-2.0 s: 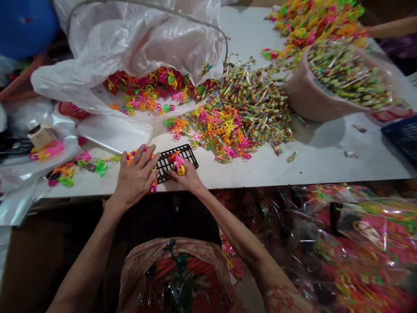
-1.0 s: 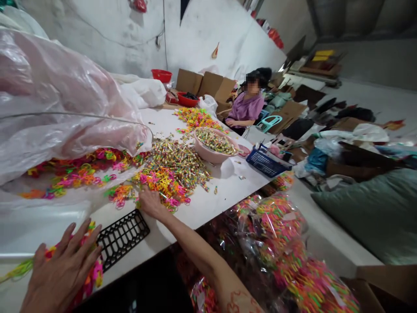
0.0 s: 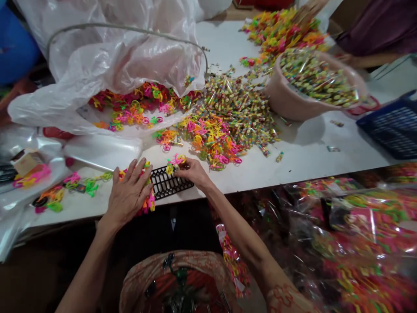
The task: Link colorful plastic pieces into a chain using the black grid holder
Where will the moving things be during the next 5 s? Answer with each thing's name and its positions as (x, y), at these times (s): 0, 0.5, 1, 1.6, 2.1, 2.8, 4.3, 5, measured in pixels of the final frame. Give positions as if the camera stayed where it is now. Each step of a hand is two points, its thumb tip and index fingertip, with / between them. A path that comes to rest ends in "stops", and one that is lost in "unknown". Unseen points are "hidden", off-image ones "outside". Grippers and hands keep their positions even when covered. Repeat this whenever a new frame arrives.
pink, yellow and green plastic toy piece: (176, 163) (157, 171) hidden hidden hidden hidden hidden hidden
orange and pink plastic toy piece: (167, 137) (167, 137) (166, 140) (179, 173) (155, 194) hidden hidden hidden
left hand: (149, 183)/(153, 165) (151, 183)/(155, 163) (153, 178)/(157, 161) (154, 177)/(157, 160) (156, 179)/(157, 159) stops
right hand: (174, 171)/(176, 168) (156, 174)/(152, 172) (176, 145)/(173, 146) (170, 184)/(172, 181) (163, 188)/(157, 187) (174, 168)/(174, 166) (171, 147)/(168, 147) unknown

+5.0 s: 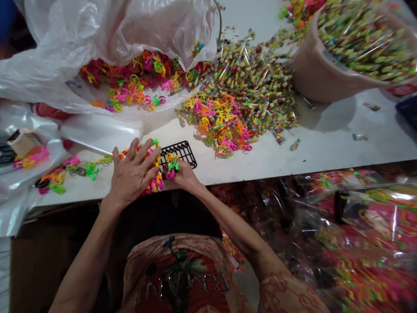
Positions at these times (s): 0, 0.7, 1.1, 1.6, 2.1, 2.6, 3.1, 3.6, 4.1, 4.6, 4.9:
orange and yellow plastic toy piece: hidden hidden hidden (188, 152) (185, 150) (168, 152) hidden hidden hidden hidden hidden
yellow and purple plastic toy piece: hidden hidden hidden hidden hidden hidden (227, 130) (191, 163) (170, 177) hidden hidden
left hand: (158, 166)/(161, 149) (160, 170)/(164, 153) (161, 174)/(167, 157) (166, 171)/(170, 152) (167, 171)/(171, 149) (167, 172)/(173, 150) (169, 169)/(174, 150) (170, 170)/(172, 151) (170, 170)/(174, 148) (174, 173)/(180, 156) (173, 174)/(180, 157)

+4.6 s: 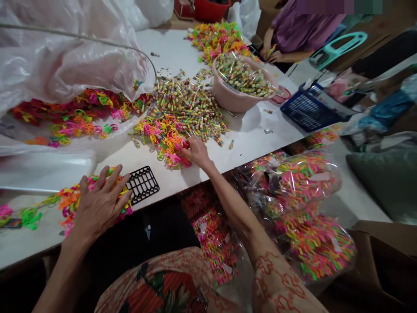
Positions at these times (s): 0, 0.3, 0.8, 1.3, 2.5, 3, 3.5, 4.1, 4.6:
pink and orange plastic toy piece: hidden hidden (190, 159) (194, 151) hidden hidden hidden hidden hidden
pink and red plastic toy piece: hidden hidden hidden (193, 151) (193, 151) (193, 151) (198, 152) (190, 159) (217, 143)
left hand: (128, 190)/(134, 173) (128, 191)/(133, 174) (127, 192)/(135, 174) (128, 192)/(135, 171) (126, 187)/(125, 165) (60, 185)/(77, 156) outside/(27, 190) outside/(43, 185) (127, 188)/(133, 167)
right hand: (184, 149)/(184, 148) (190, 152)/(186, 148) (200, 168)/(197, 168) (200, 159)/(202, 158) (123, 178)/(120, 178) (201, 156)/(203, 150) (202, 160)/(205, 152) (202, 169)/(204, 167) (218, 156)/(217, 154)

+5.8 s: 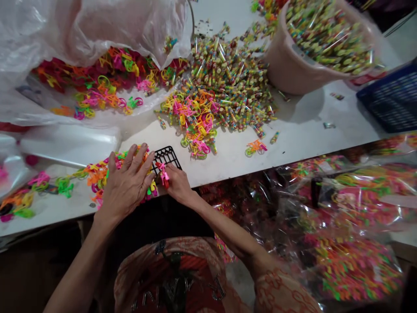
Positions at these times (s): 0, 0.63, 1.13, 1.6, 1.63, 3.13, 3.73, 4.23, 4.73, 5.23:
orange, pink and lime plastic toy piece: (255, 148) (255, 148) (255, 148) (254, 147) (255, 145) (209, 192) (196, 183) (175, 160) (157, 158) hidden
left hand: (153, 172)/(158, 153) (154, 178)/(167, 164) unknown
right hand: (164, 177)/(160, 178) (217, 147)/(216, 146) (224, 153)/(224, 148) (262, 148)/(258, 149) (261, 148)/(256, 149) (222, 188)/(219, 193) (207, 185)/(201, 181) (175, 164)/(170, 164) (159, 160)/(155, 160) (213, 143)/(205, 140)

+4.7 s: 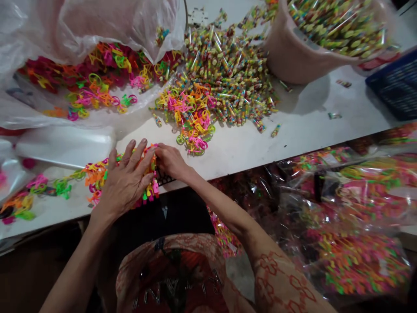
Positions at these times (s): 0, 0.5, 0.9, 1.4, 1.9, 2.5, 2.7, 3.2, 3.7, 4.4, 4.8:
black plastic grid holder: (165, 172) (165, 172) (165, 172) (165, 172) (165, 172) (165, 172) (165, 172) (165, 172) (165, 172) (160, 163) (160, 166)
bright pink plastic toy piece: hidden hidden hidden (175, 165) (159, 179) (165, 172) (157, 178) (156, 182) (185, 170) (180, 166) (177, 167)
left hand: (152, 170)/(155, 147) (152, 171)/(159, 150) (153, 172)/(158, 151) (153, 171)/(158, 150) (143, 167)/(150, 144) (149, 171)/(154, 151) (150, 171)/(154, 150) (153, 171)/(156, 152) (141, 174)/(148, 162) (163, 189)/(158, 175) (160, 188)/(155, 178)
right hand: (156, 158)/(152, 159) (210, 139)/(202, 137) (210, 131)/(205, 134) (171, 171)/(170, 170) (165, 181)/(163, 182) (165, 177)/(162, 179) (161, 180)/(159, 178) (160, 180)/(156, 181) (174, 175)/(178, 179) (172, 170)/(174, 175) (172, 170)/(175, 174)

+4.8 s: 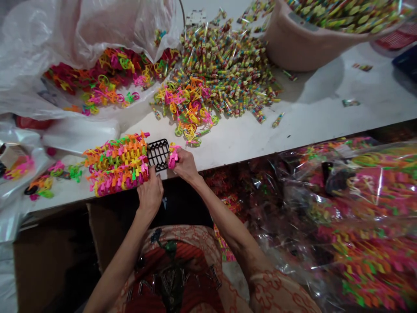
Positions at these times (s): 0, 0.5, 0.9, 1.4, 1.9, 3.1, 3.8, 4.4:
bright pink plastic toy piece: (173, 156) (173, 151) (116, 153) (113, 152) (111, 152) (143, 159) (160, 156) (168, 160)
left hand: (157, 174)/(154, 166) (164, 184)/(157, 166) (118, 156)/(114, 151) (116, 152)/(114, 154) (114, 153)/(111, 154) (140, 158)/(143, 156) (139, 154)/(145, 142) (138, 154)/(144, 139)
right hand: (168, 159)/(171, 162) (169, 159)/(168, 159) (154, 163)/(152, 158) (155, 168)/(153, 167) (156, 167)/(151, 168) (149, 165)/(153, 169) (151, 164)/(154, 166) (157, 164)/(159, 168)

